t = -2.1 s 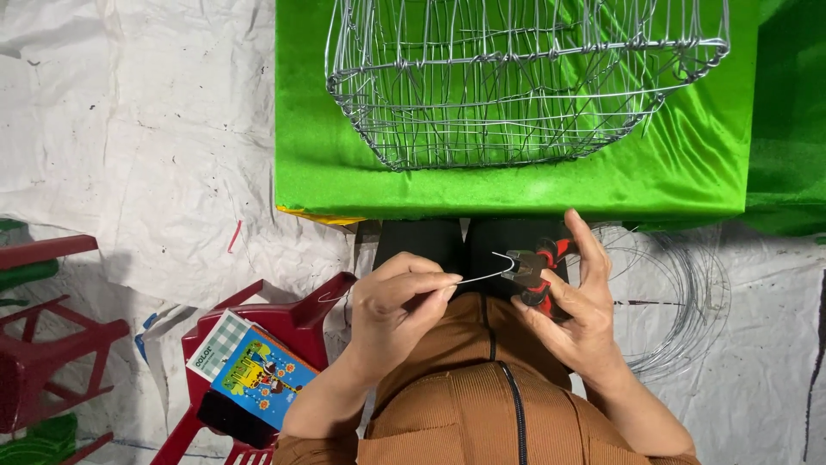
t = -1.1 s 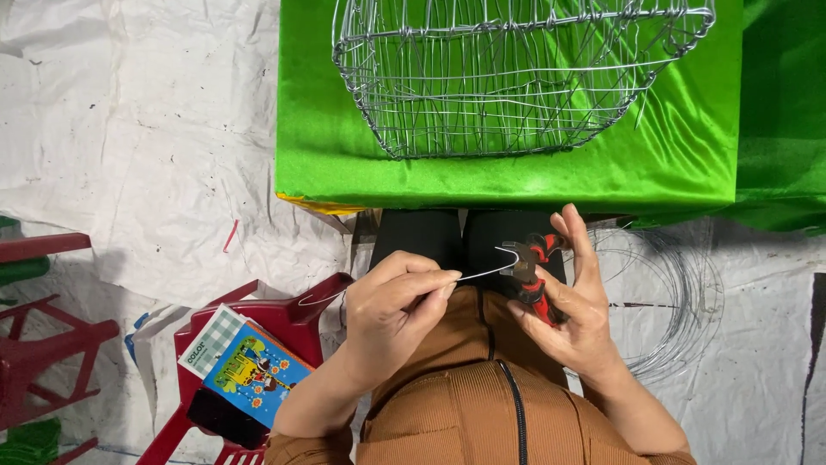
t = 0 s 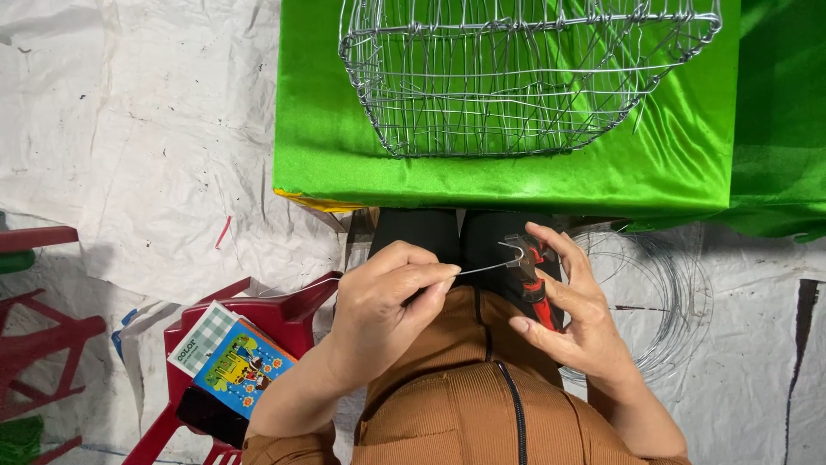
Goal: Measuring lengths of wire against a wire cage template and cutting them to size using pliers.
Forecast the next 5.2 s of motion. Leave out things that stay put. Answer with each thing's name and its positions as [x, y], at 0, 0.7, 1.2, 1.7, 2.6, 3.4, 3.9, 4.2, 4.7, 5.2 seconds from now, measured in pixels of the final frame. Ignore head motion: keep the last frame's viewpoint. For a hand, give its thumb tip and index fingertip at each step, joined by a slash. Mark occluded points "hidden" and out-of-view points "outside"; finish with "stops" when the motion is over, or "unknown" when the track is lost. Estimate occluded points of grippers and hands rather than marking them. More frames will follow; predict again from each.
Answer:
red and black pliers: [533, 269] [534, 270] [540, 269] [539, 276] [547, 262] [547, 220] [543, 181] [539, 177] [541, 174] [547, 177]
hooked length of silver wire: [462, 273] [459, 267] [463, 267] [472, 275] [489, 263] [483, 199] [477, 148] [475, 140] [480, 136] [353, 154]
left hand: [444, 273]/[458, 271] [441, 268]/[453, 268] [446, 267]/[458, 268] [455, 275]/[469, 274] [471, 261]/[487, 267] [465, 200]/[482, 201] [457, 151]/[477, 156] [451, 143]/[474, 149] [458, 138]/[477, 144] [471, 140]/[483, 136]
right hand: [510, 321]/[514, 263] [505, 313]/[512, 262] [512, 318]/[521, 265] [528, 319]/[514, 278] [516, 296]/[519, 264] [516, 268]/[524, 218] [511, 235]/[515, 178] [512, 230]/[511, 181] [519, 229]/[515, 174] [514, 219]/[511, 186]

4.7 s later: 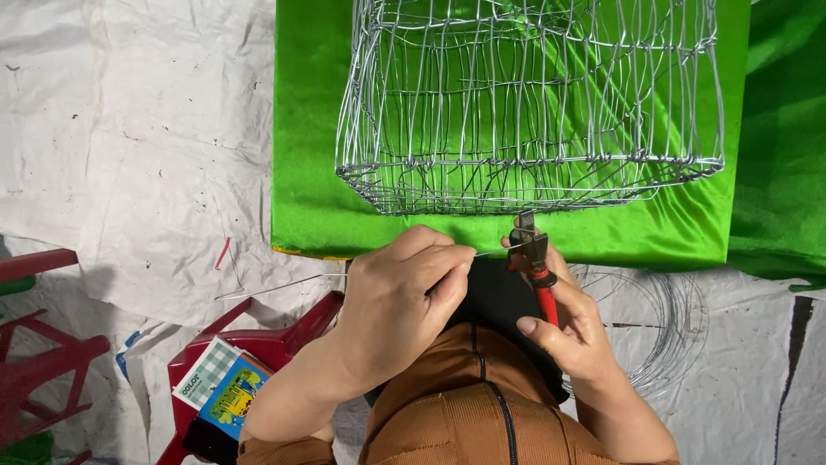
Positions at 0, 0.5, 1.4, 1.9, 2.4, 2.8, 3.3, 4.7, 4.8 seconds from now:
red and black pliers: [538, 266] [544, 270] [542, 277] [549, 276] [547, 294] [548, 294] [553, 298] [546, 294] [546, 293]
hooked length of silver wire: [478, 254] [351, 276] [368, 283] [384, 273] [394, 258] [392, 261] [397, 261] [393, 281] [393, 283]
left hand: [456, 255]/[474, 263] [469, 260]/[480, 257] [484, 274]/[498, 258] [502, 269]/[512, 260] [501, 278]/[518, 277] [504, 279]/[521, 278] [513, 281]/[529, 278] [502, 284]/[527, 264] [504, 281]/[527, 264]
right hand: [516, 321]/[513, 263] [511, 311]/[508, 274] [519, 317]/[521, 270] [532, 301]/[534, 271] [531, 321]/[531, 303] [536, 318]/[526, 284] [532, 330]/[522, 291] [527, 336]/[527, 281] [526, 336]/[529, 285]

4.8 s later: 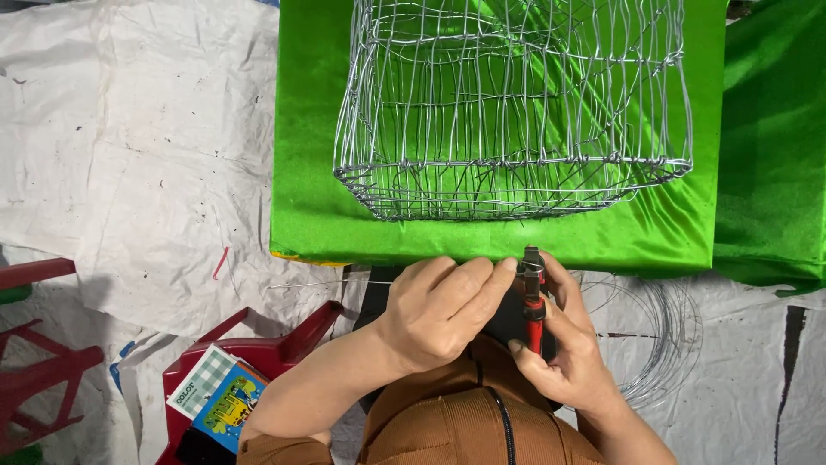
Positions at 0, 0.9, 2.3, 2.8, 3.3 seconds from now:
left hand: [489, 279]/[511, 263] [507, 273]/[510, 264] [504, 278]/[516, 268] [499, 284]/[518, 267] [518, 292]/[521, 276]
right hand: [515, 338]/[517, 288] [513, 368]/[503, 326] [517, 342]/[517, 287] [517, 347]/[513, 306] [522, 351]/[518, 334]

